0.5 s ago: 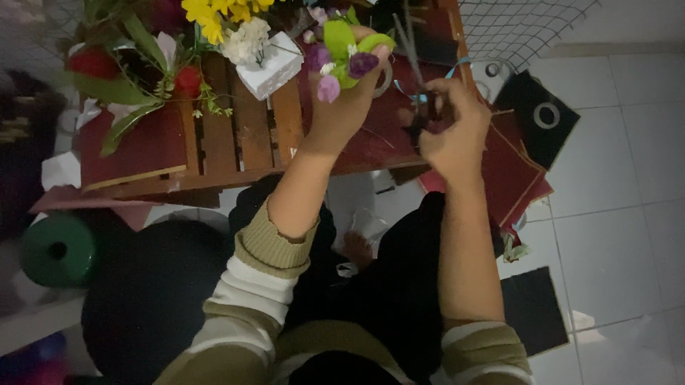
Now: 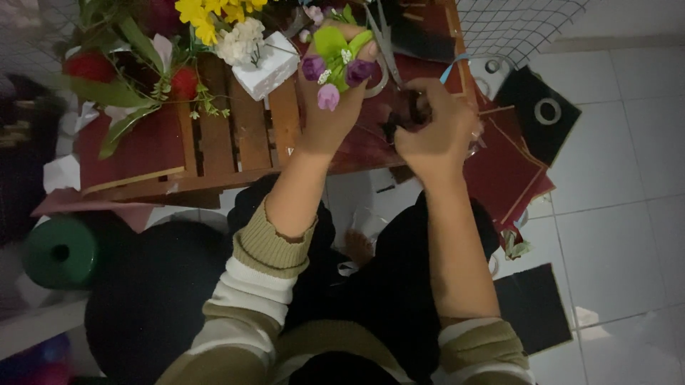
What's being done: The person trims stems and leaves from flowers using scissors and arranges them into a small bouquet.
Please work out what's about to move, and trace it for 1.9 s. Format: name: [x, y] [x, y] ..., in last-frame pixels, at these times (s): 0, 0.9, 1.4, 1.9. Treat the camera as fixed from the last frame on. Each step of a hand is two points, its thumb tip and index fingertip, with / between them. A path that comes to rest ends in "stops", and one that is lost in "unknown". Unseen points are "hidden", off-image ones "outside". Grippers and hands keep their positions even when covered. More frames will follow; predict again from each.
right hand: [408, 124]/[410, 89] [408, 118]/[411, 92] [397, 102]/[417, 90] [409, 117]/[410, 89]

